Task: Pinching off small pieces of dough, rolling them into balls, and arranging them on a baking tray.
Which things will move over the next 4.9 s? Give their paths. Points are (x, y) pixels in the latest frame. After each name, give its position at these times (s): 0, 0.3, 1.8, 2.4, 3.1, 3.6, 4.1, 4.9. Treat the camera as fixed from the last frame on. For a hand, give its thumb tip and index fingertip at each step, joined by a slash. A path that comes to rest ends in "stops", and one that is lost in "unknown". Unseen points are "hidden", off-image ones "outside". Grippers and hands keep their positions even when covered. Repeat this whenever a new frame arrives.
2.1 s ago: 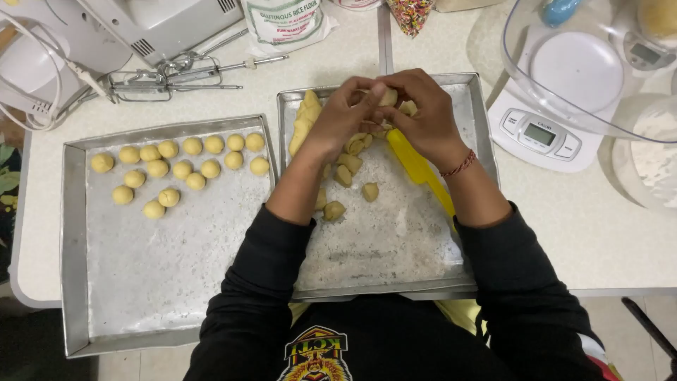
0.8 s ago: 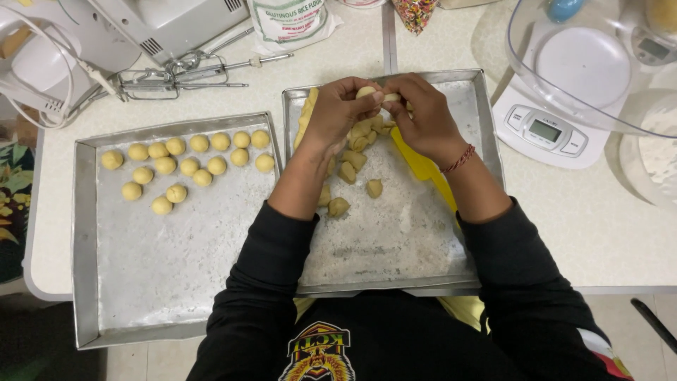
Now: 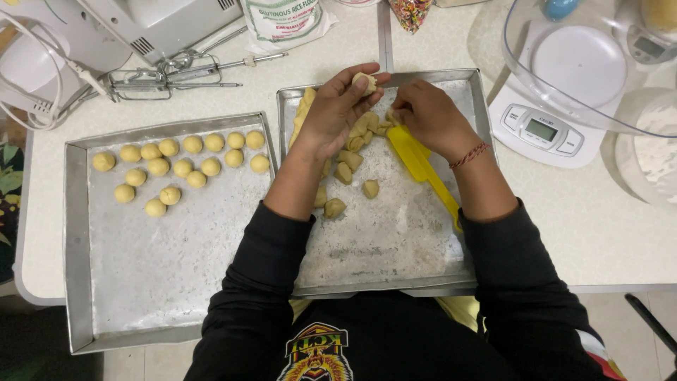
yellow dough ball: (364, 84) (366, 84) (369, 92) (376, 96) (386, 101) (388, 97) (391, 90) (390, 85)
left hand: (367, 78)/(377, 69) (365, 76)/(376, 74) (349, 64)/(388, 80) (364, 72)/(394, 77) (381, 85)/(388, 94) (385, 96)/(386, 88) (388, 97)/(381, 68) (397, 99)/(396, 70)
right hand: (403, 110)/(401, 116) (399, 101)/(404, 116) (386, 86)/(393, 112) (377, 97)/(387, 107) (389, 81)/(397, 106) (395, 72)/(391, 105) (429, 60)/(410, 85) (415, 62)/(384, 94)

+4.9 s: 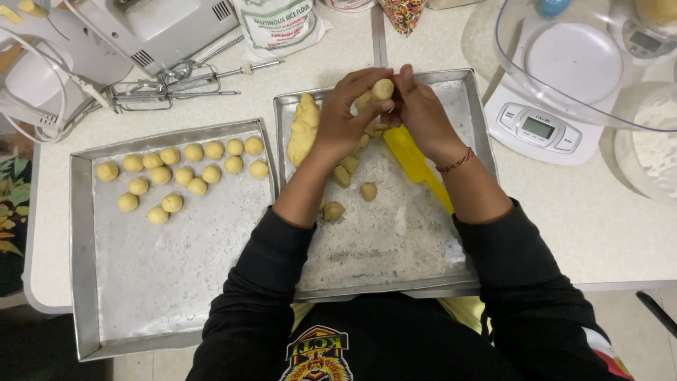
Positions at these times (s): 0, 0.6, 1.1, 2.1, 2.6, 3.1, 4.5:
yellow dough ball: (383, 89) (377, 97) (382, 95) (369, 104) (356, 116) (352, 121) hidden
left hand: (390, 102)/(389, 73) (386, 102)/(388, 81) (373, 106)/(389, 72) (362, 82)/(376, 96) (345, 99)/(358, 111) (333, 102)/(363, 104) (362, 90)/(402, 79)
right hand: (407, 65)/(378, 97) (380, 88)/(389, 107) (387, 86)/(397, 106) (367, 97)/(365, 78) (364, 109)/(347, 100) (368, 122)/(361, 109) (392, 87)/(384, 41)

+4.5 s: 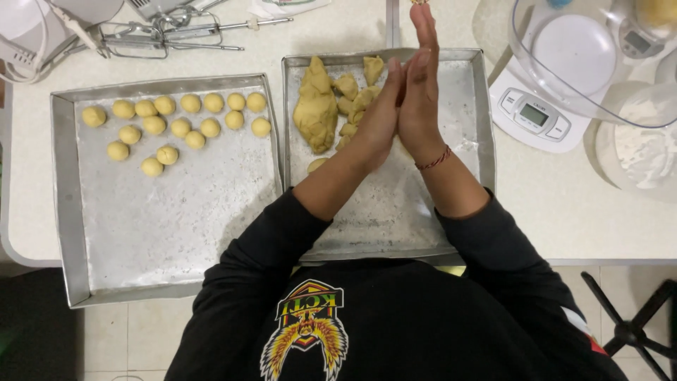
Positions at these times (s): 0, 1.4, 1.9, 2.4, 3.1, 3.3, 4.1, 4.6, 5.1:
left hand: (392, 60)/(425, 54) (361, 57)/(396, 44) (354, 58)/(389, 43) (345, 60)/(382, 41) (349, 62)/(389, 41) (376, 69)/(422, 51) (386, 68)/(424, 51) (378, 64)/(429, 56) (339, 53)/(393, 35)
right hand: (424, 60)/(417, 11) (403, 88)/(397, 38) (394, 94)/(385, 46) (389, 99)/(379, 50) (385, 100)/(381, 49) (396, 97)/(392, 46) (402, 107)/(395, 44) (407, 88)/(404, 35) (385, 100)/(381, 48)

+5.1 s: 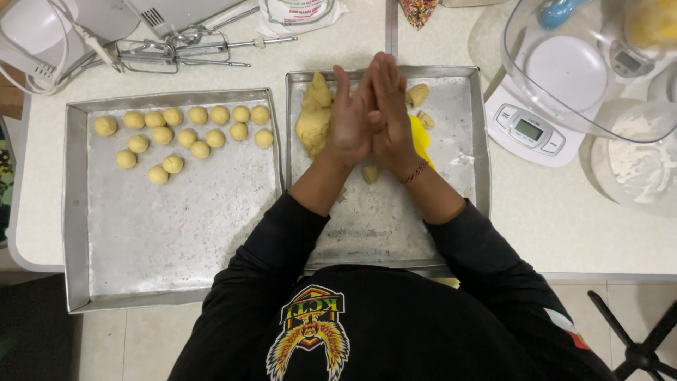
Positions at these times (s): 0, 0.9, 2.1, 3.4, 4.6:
left hand: (336, 70)/(388, 54) (384, 87)/(411, 70) (362, 68)/(396, 55) (357, 78)/(398, 60) (331, 67)/(379, 52)
right hand: (380, 114)/(376, 66) (391, 99)/(391, 52) (369, 121)/(365, 69) (375, 113)/(371, 64) (352, 122)/(354, 94)

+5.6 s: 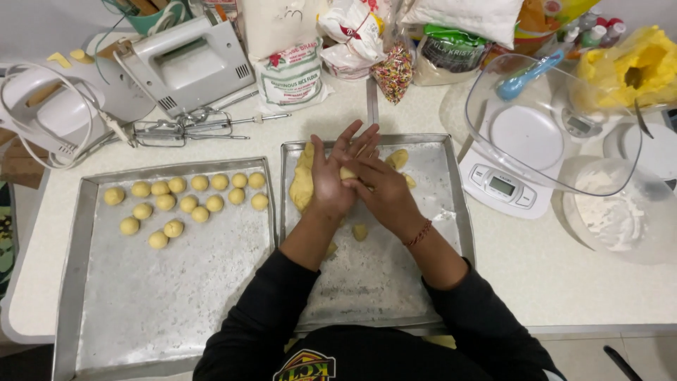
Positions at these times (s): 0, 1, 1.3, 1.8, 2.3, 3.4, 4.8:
left hand: (309, 136)/(359, 121) (317, 139)/(369, 129) (321, 141)/(375, 134) (329, 148)/(379, 147) (316, 143)/(368, 131) (317, 146)/(370, 134) (328, 142)/(348, 169)
right hand: (339, 181)/(341, 163) (348, 182)/(346, 167) (364, 167)/(361, 145) (358, 175)/(361, 134) (353, 176)/(362, 135) (339, 202)/(337, 151) (380, 155)/(373, 139)

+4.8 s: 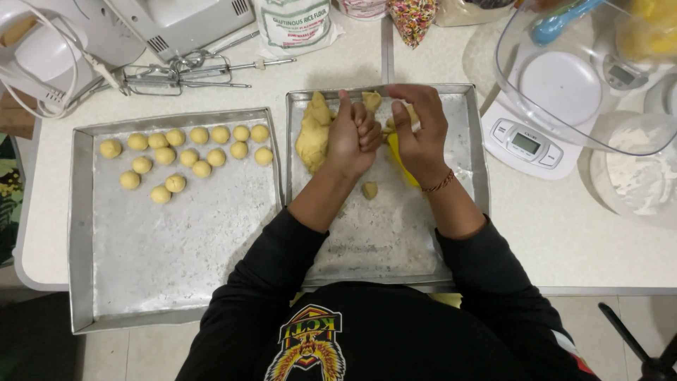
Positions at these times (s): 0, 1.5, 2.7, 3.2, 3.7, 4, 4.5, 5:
yellow dough ball: hidden (363, 117) (361, 134) (365, 125) (362, 126) (359, 127) (362, 126) (365, 125)
left hand: (338, 91)/(359, 122) (344, 87)/(379, 107) (335, 87)/(380, 108) (334, 84)/(386, 102) (344, 92)/(378, 108) (340, 88)/(380, 102) stops
right hand: (397, 105)/(389, 87) (362, 123)/(360, 105) (353, 144)/(353, 120) (360, 132)/(362, 114) (350, 132)/(353, 120) (358, 134)/(356, 112) (352, 135)/(355, 122) (357, 131)/(366, 112)

